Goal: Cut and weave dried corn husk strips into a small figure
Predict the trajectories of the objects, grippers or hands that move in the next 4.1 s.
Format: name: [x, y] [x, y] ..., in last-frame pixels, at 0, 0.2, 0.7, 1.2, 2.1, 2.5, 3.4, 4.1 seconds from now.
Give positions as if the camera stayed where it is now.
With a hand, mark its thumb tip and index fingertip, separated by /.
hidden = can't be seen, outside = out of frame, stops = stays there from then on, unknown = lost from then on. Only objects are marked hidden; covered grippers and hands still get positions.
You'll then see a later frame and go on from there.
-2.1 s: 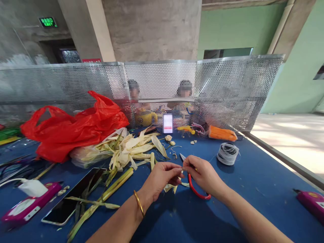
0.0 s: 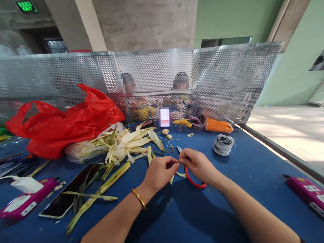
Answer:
woven corn husk figure: [177, 169] [176, 170] [174, 169] [176, 165] [178, 159] [178, 157] [178, 158] [173, 171]
scissors with red and yellow handles: [191, 175] [191, 175] [191, 175] [191, 175] [192, 168] [202, 170] [215, 172] [220, 172]
length of thin white string: hidden hidden hidden hidden hidden [190, 154] hidden [183, 178]
left hand: [180, 164]/[180, 168] [179, 163]/[180, 168] [178, 157]/[178, 162] [181, 152]/[181, 158] unknown
right hand: [181, 160]/[182, 165] [186, 155]/[184, 157] [200, 155]/[200, 157] [201, 150]/[199, 151] [200, 174]/[197, 167] [205, 179]/[200, 167] [211, 172]/[214, 171] [185, 178]/[187, 183]

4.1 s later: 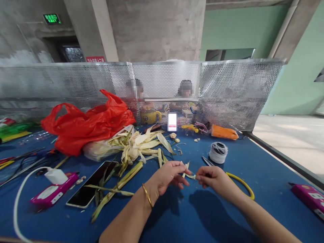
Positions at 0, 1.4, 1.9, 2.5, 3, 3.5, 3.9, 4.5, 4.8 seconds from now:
woven corn husk figure: [186, 171] [186, 172] [183, 159] [189, 166] [191, 165] [189, 165] [189, 162] stops
length of thin white string: [194, 178] [194, 193] [196, 191] stops
left hand: [188, 167]/[187, 172] [186, 164]/[180, 167] [183, 156]/[184, 158] [191, 162]/[192, 167] [193, 164]/[193, 165] [190, 161]/[189, 161] [188, 156]/[189, 161] [193, 161]/[188, 159] [181, 152]/[186, 157]
right hand: [196, 178]/[197, 184] [194, 157]/[196, 162] [195, 156]/[197, 162] [193, 161]/[196, 166] [194, 158]/[195, 163] [197, 155]/[199, 161] [192, 160]/[195, 166] [193, 160]/[196, 166] [193, 162]/[196, 167]

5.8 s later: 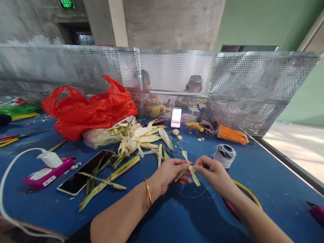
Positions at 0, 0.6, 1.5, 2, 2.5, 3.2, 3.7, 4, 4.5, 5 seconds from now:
woven corn husk figure: [190, 167] [191, 167] [193, 167] [187, 160] [192, 168] [195, 163] [194, 168] [193, 166] [189, 168] [188, 173]
left hand: [192, 164]/[194, 165] [193, 164]/[195, 166] [197, 169]/[197, 168] [187, 159]/[188, 159] [193, 173]/[196, 177] [200, 166]/[195, 166] [200, 165]/[193, 166] [198, 168]/[193, 167] [194, 167]/[189, 166] [195, 171]/[190, 169]
right hand: [194, 165]/[196, 170] [194, 162]/[195, 167] [192, 163]/[196, 170] [198, 165]/[189, 161] [192, 167]/[195, 172] [195, 160]/[196, 154] [196, 162]/[197, 155] [195, 163]/[195, 156] [193, 167]/[190, 168] [192, 167]/[194, 176]

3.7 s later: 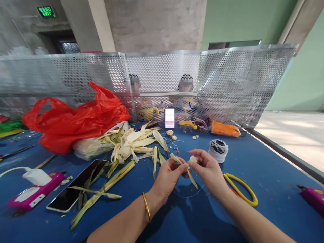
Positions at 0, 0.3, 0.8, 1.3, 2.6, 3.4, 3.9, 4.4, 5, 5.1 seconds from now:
woven corn husk figure: [187, 167] [186, 166] [183, 168] [182, 172] [181, 173] [180, 173] [181, 168] [184, 169] [175, 164] [176, 162]
length of thin white string: [190, 196] [191, 196] [194, 195] [194, 195] [192, 195] [191, 195] [191, 195] [193, 194] [185, 185] [184, 183]
left hand: [192, 164]/[187, 165] [191, 166]/[186, 166] [187, 166]/[182, 165] [188, 170]/[184, 168] [188, 172]/[185, 175] [184, 170]/[183, 171] [190, 169]/[187, 171] [184, 170]/[188, 172] [179, 158]/[177, 163] [180, 158]/[179, 163]
right hand: [188, 160]/[190, 154] [188, 162]/[188, 155] [186, 166]/[184, 167] [186, 166]/[189, 174] [189, 166]/[186, 172] [190, 167]/[183, 170] [189, 165]/[189, 170] [187, 167]/[191, 172] [196, 192]/[193, 196] [194, 186]/[192, 190]

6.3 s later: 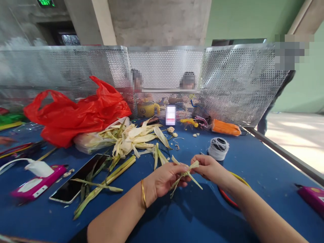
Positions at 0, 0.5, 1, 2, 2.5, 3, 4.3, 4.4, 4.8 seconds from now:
woven corn husk figure: [186, 172] [179, 163] [187, 169] [188, 177] [184, 162] [190, 176] [181, 161] [182, 162] [184, 168]
length of thin white string: [190, 169] [188, 161] [191, 167] [190, 171] [186, 165] [192, 169] [184, 163] stops
left hand: [191, 169]/[191, 170] [184, 159]/[183, 162] [191, 166]/[191, 167] [195, 177]/[192, 178] [187, 160]/[186, 161] [196, 177]/[192, 175] [182, 160]/[181, 160] [183, 160]/[182, 161] [186, 165]/[186, 167]
right hand: [190, 169]/[192, 169] [191, 164]/[195, 170] [191, 162]/[191, 164] [192, 165]/[191, 171] [186, 163]/[190, 171] [192, 163]/[192, 168] stops

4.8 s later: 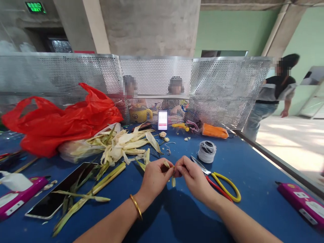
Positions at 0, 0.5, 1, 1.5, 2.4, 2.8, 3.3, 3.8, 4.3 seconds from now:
woven corn husk figure: [173, 172] [181, 184] [184, 198] [177, 195] stops
length of thin white string: [174, 168] [181, 173] [182, 189] [177, 185] [180, 184] [180, 185] [182, 181] [181, 185] [181, 183]
left hand: [175, 168]/[175, 170] [176, 177]/[178, 180] [182, 196]/[179, 195] [175, 180]/[172, 183] [185, 172]/[180, 181] [184, 187]/[182, 184] [185, 182]/[180, 184] [186, 180]/[179, 181] [184, 183]/[180, 181]
right hand: [178, 166]/[178, 172] [181, 163]/[182, 168] [182, 182]/[182, 185] [179, 182]/[182, 184] [181, 184]/[183, 185] [178, 181]/[179, 183] [185, 177]/[182, 174] [184, 184]/[184, 187] [184, 187]/[184, 190]

